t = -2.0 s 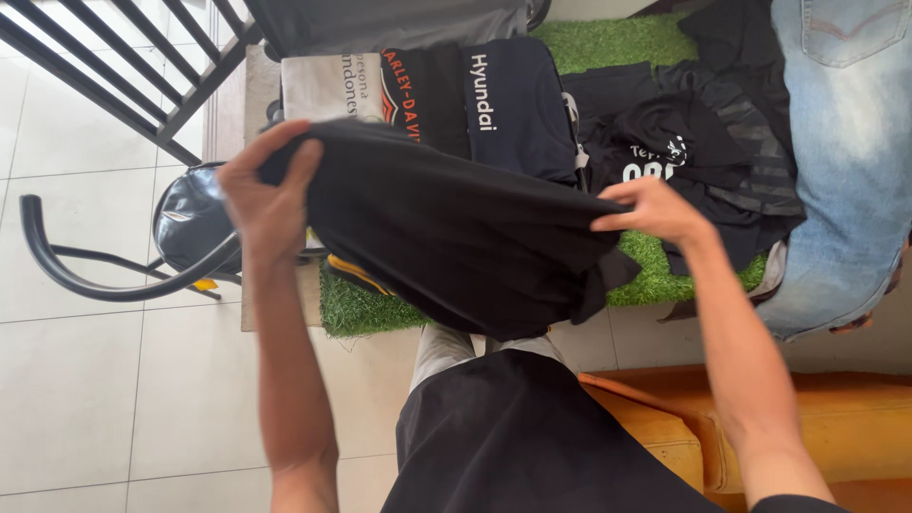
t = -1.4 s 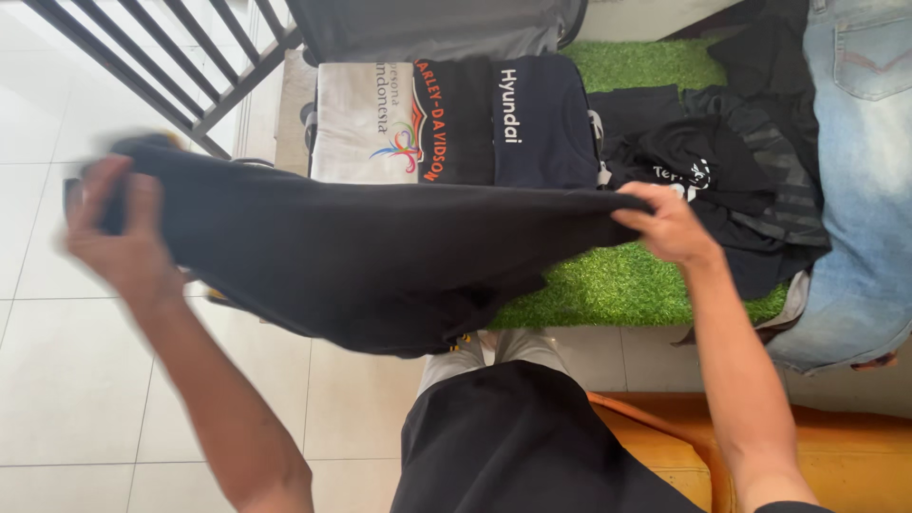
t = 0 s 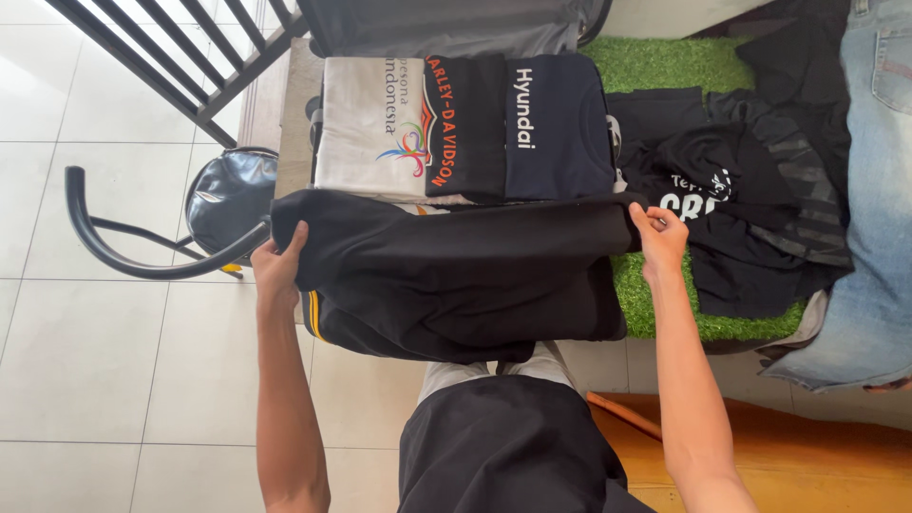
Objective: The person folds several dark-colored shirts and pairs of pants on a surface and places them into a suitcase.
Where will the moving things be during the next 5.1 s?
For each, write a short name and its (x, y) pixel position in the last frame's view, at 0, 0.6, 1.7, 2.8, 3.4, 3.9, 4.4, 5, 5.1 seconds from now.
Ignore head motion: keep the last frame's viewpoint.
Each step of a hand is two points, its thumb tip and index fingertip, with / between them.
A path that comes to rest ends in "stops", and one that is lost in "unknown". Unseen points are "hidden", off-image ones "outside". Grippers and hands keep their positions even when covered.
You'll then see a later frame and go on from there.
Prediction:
black polo shirt with yellow trim: (456, 278) (442, 269) (454, 287) (488, 251) (468, 259) (457, 229) (483, 171) (468, 202) (467, 203)
left hand: (304, 227)/(305, 226) (257, 218)/(263, 212) (274, 242)/(282, 239) (290, 154)/(294, 161) (305, 172)/(303, 167) (205, 90)/(207, 80) outside (311, 45)/(301, 54) (305, 35)/(306, 44)
right hand: (634, 209)/(639, 209) (653, 211)/(651, 197) (638, 233)/(637, 229) (730, 165)/(731, 180) (646, 207)/(639, 205) (694, 165)/(690, 164) (765, 75)/(776, 105) (687, 108)/(678, 116) (697, 101)/(689, 109)

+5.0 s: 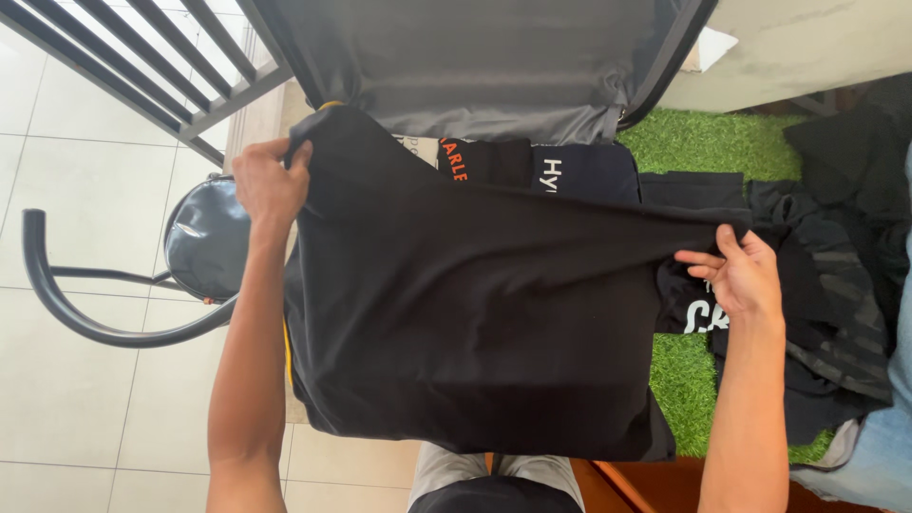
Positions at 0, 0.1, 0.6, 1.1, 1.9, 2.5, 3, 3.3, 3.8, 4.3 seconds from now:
black polo shirt with yellow trim: (477, 306) (477, 310) (461, 259) (496, 250) (491, 261) (472, 266) stops
left hand: (308, 145)/(296, 151) (300, 139)/(302, 145) (183, 30)/(199, 26) (299, 41)/(311, 35) (350, 59)/(326, 19) (304, 158)/(302, 166) (289, 188)/(283, 190) (289, 235)/(283, 243) (277, 288)/(287, 296) (282, 345)/(296, 350)
right hand: (725, 224)/(714, 228) (738, 218)/(727, 223) (775, 168)/(763, 179) (796, 109)/(790, 128) (704, 147)/(709, 153) (664, 208)/(667, 198) (653, 226)/(656, 217) (658, 251)/(658, 241) (676, 298)/(678, 289) (658, 346)/(667, 345)

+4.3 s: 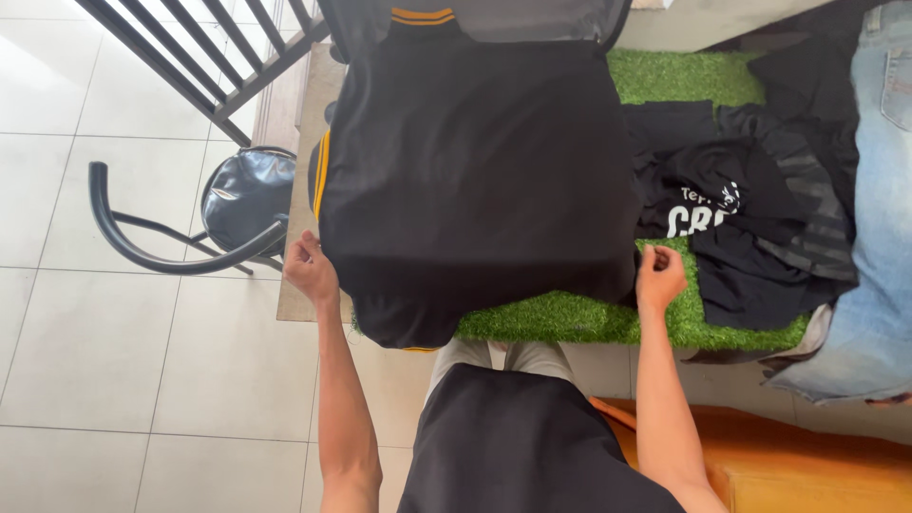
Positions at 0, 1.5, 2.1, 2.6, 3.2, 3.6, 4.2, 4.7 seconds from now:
black polo shirt with yellow trim: (479, 178) (488, 197) (489, 197) (489, 198) (487, 177) (478, 155) (481, 139) (484, 127)
left hand: (307, 230)/(318, 244) (353, 303)/(353, 293) (355, 308)/(363, 304) (348, 309)/(352, 300) (309, 259)/(327, 255) (309, 198)/(322, 196) (323, 154)/(343, 148) (376, 184)/(337, 172)
right hand: (647, 245)/(656, 247) (690, 302)/(685, 295) (710, 306)/(701, 315) (717, 301)/(713, 303) (750, 238)/(751, 255) (738, 191)/(734, 203) (687, 188)/(679, 193) (646, 245)/(620, 250)

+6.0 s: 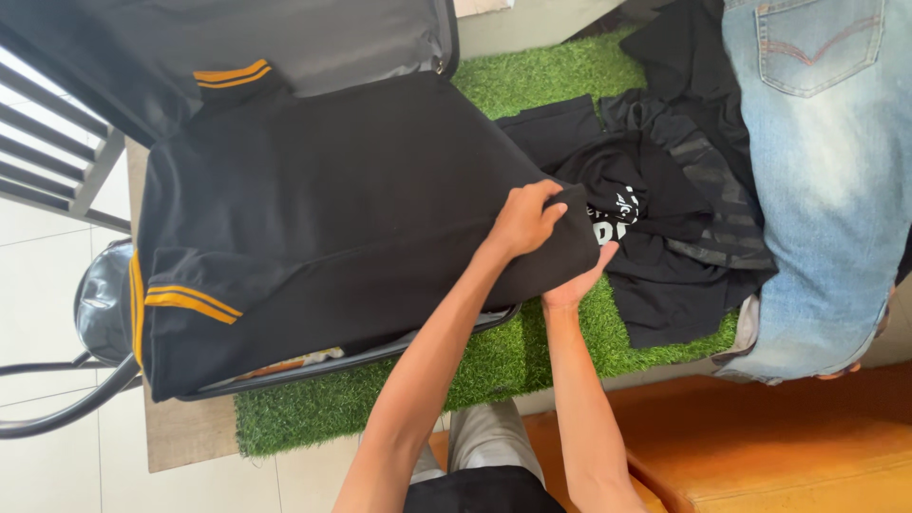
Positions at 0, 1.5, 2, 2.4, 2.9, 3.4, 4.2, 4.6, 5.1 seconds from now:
black polo shirt with yellow trim: (356, 228) (350, 224) (324, 254) (318, 264) (325, 252) (327, 243) (340, 241) stops
left hand: (560, 204)/(558, 187) (437, 301)/(431, 281) (175, 397)/(155, 391) (174, 395)/(157, 388) (167, 288)/(157, 265) (153, 288)/(146, 270) (198, 347)/(177, 318) (213, 332)/(195, 297) (249, 324)/(187, 289)
right hand: (616, 244)/(576, 213) (560, 250)/(561, 238) (424, 265)/(426, 263) (220, 358)/(193, 312) (229, 262)/(217, 249) (259, 256)/(250, 250) (277, 308)/(279, 284) (256, 305)/(257, 274) (256, 338)/(269, 260)

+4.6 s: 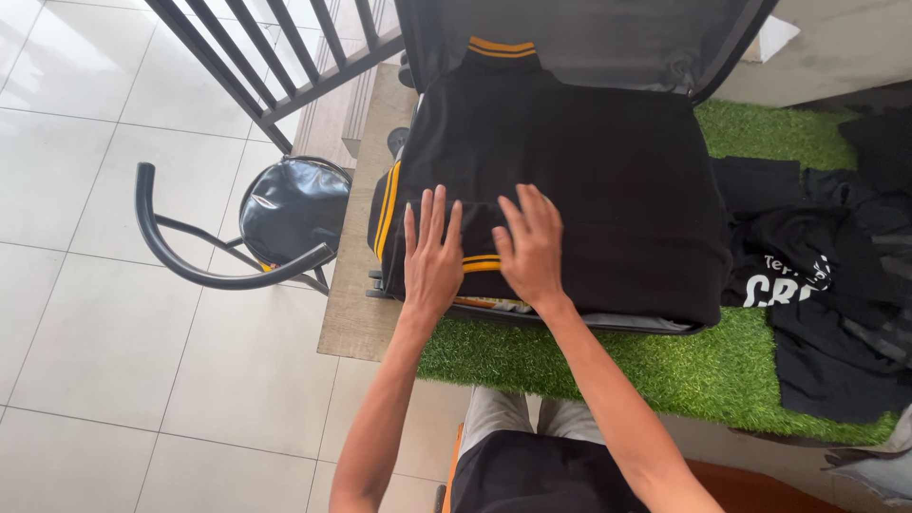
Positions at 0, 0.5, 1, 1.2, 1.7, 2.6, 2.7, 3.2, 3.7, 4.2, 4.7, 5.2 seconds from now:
left hand: (446, 239)/(449, 203) (472, 244)/(439, 194) (473, 228)/(430, 194) (466, 231)/(433, 192) (469, 241)/(443, 203) (529, 199)/(507, 177) (523, 168)/(506, 149) (472, 66)/(448, 66) (454, 41)/(452, 19) (449, 13)/outside (453, 11)/outside (448, 57)/(449, 43)
right hand: (502, 227)/(510, 201) (470, 258)/(508, 195) (472, 263)/(513, 195) (480, 270)/(519, 196) (635, 251)/(667, 222) (735, 207)/(736, 199) (739, 180)/(735, 173) (696, 117)/(678, 119) (711, 126)/(711, 124) (731, 124)/(748, 114) (739, 121)/(748, 119) (766, 132)/(783, 127)

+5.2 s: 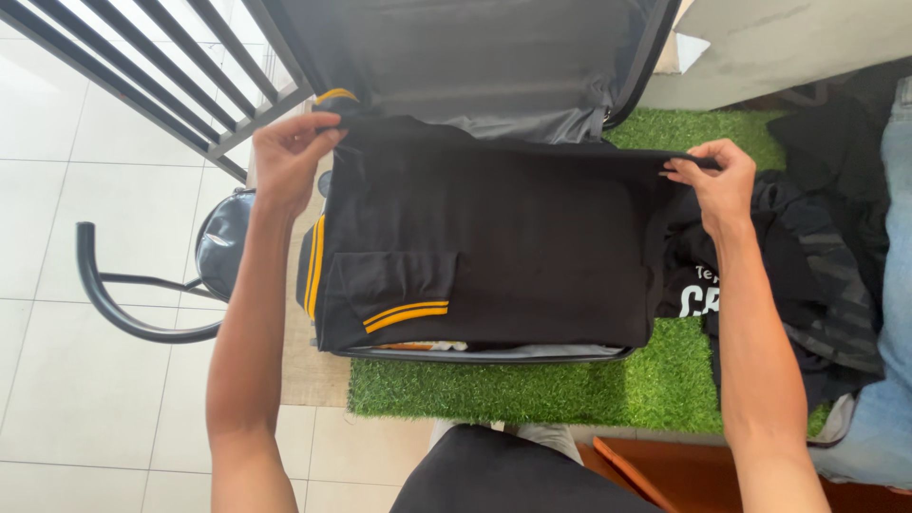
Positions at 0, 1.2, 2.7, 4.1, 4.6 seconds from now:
black polo shirt with yellow trim: (487, 242) (488, 270) stops
left hand: (339, 136)/(338, 122) (360, 281)/(360, 267) (579, 277)/(573, 238) (343, 280)/(322, 262) (339, 257)/(344, 240)
right hand: (678, 161)/(692, 156) (655, 249)/(670, 243) (652, 213)/(652, 210) (415, 252)/(403, 238) (432, 257)/(416, 242)

